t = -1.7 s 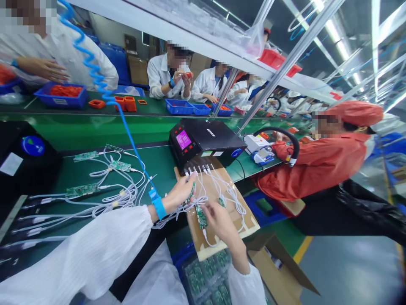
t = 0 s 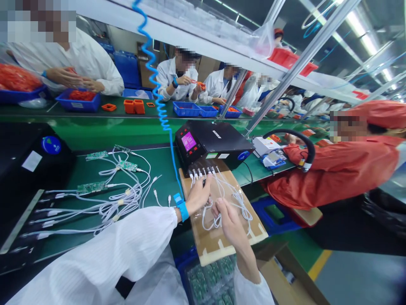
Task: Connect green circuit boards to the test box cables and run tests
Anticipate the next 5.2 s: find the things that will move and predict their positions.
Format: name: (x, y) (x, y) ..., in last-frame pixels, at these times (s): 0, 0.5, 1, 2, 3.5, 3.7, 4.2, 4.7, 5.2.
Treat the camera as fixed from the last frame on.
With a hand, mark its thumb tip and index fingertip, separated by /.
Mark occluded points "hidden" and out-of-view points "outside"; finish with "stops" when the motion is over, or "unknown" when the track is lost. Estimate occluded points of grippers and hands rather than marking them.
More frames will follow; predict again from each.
green circuit board: hidden (210, 184) (202, 170) (230, 191) (229, 191) (223, 182) (220, 181) (218, 195) (225, 215)
green circuit board: (206, 186) (211, 187) (209, 173) (237, 191) (235, 191) (229, 182) (228, 182) (227, 193) (245, 215)
green circuit board: (228, 212) (228, 212) (228, 212) (236, 196) (232, 193) (225, 185) (222, 186) (220, 196) (227, 217)
white test cable: (213, 220) (216, 217) (215, 219) (226, 224) (226, 224) (226, 224) (226, 224) (226, 224) hidden
white test cable: (244, 209) (244, 209) (244, 209) (235, 213) hidden (231, 210) (231, 205) (245, 204) (257, 210)
left hand: (213, 172)/(212, 185) (211, 168)/(212, 183) (199, 153)/(205, 165) (242, 187)/(237, 197) (243, 191)/(237, 195) (233, 181)/(228, 188) (234, 175)/(229, 181) (229, 170)/(227, 186) (238, 217)/(236, 207)
right hand: (217, 200)/(216, 214) (207, 214)/(206, 226) (202, 223)/(202, 235) (242, 194)/(238, 204) unknown

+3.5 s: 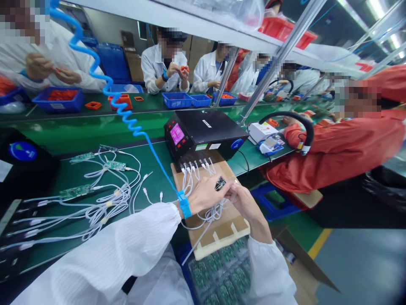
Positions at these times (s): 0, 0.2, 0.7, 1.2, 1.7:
green circuit board: (219, 183) (213, 175) (208, 175) (205, 189) (214, 209)
green circuit board: (220, 184) (214, 176) (209, 175) (206, 189) (215, 210)
green circuit board: (222, 186) (215, 178) (210, 179) (207, 190) (214, 211)
white test cable: hidden (222, 203) (221, 198) (238, 195) (247, 201)
left hand: (233, 183)/(228, 187) (223, 173)/(219, 180) (221, 167)/(218, 173) (214, 161)/(215, 179) (227, 211)/(226, 200)

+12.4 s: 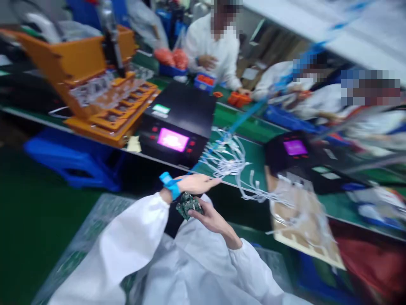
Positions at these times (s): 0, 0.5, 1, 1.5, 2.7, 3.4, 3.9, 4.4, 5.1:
bunch of green circuit boards: hidden (265, 192) (286, 189) (288, 183) hidden (264, 145) (270, 145) (277, 144) (275, 145)
white test cable: hidden hidden hidden hidden hidden (238, 182) (258, 179) (263, 179) (265, 181)
left hand: (227, 180)/(217, 189) (272, 182)/(269, 185) (312, 196)/(294, 196) (304, 191)/(289, 185) unknown

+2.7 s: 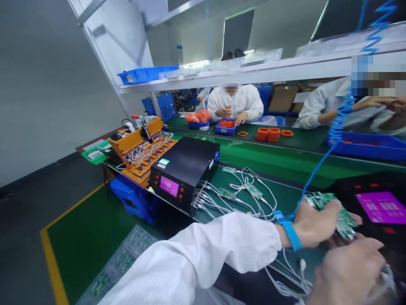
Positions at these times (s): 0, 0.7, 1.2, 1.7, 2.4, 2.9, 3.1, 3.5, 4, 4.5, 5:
bunch of green circuit boards: hidden (285, 196) (293, 198) (300, 198) (297, 199) (297, 199) (297, 196) (298, 197) (306, 198) (313, 206) (315, 208)
white test cable: hidden (263, 251) (274, 252) (281, 255) (282, 259) (281, 256) (278, 254) (276, 254) (277, 255) (300, 265) (299, 265)

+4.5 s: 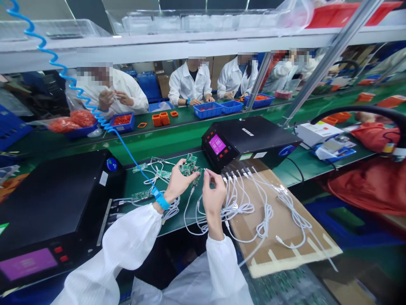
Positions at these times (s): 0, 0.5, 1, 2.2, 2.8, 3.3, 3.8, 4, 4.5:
bunch of green circuit boards: (189, 167) (190, 168) (191, 168) (192, 168) (193, 168) (181, 169) (185, 173) (190, 176) (192, 179)
white test cable: (196, 214) (196, 215) (196, 215) (194, 216) (196, 212) (188, 208) (179, 212) (180, 211) (182, 214)
left hand: (201, 171)/(193, 166) (202, 172)/(195, 167) (202, 172)/(195, 168) (201, 173)/(196, 169) (202, 172)/(198, 169) (193, 173)/(186, 175) (194, 177)/(191, 177) (199, 180)/(197, 179) (202, 183)/(200, 183)
right hand: (206, 172)/(204, 170) (206, 172)/(202, 172) (206, 172)/(203, 172) (204, 172)/(203, 173) (205, 172)/(202, 174) (200, 165)/(198, 165) (205, 208)/(205, 203) (205, 213)/(205, 206) (203, 218)/(202, 215)

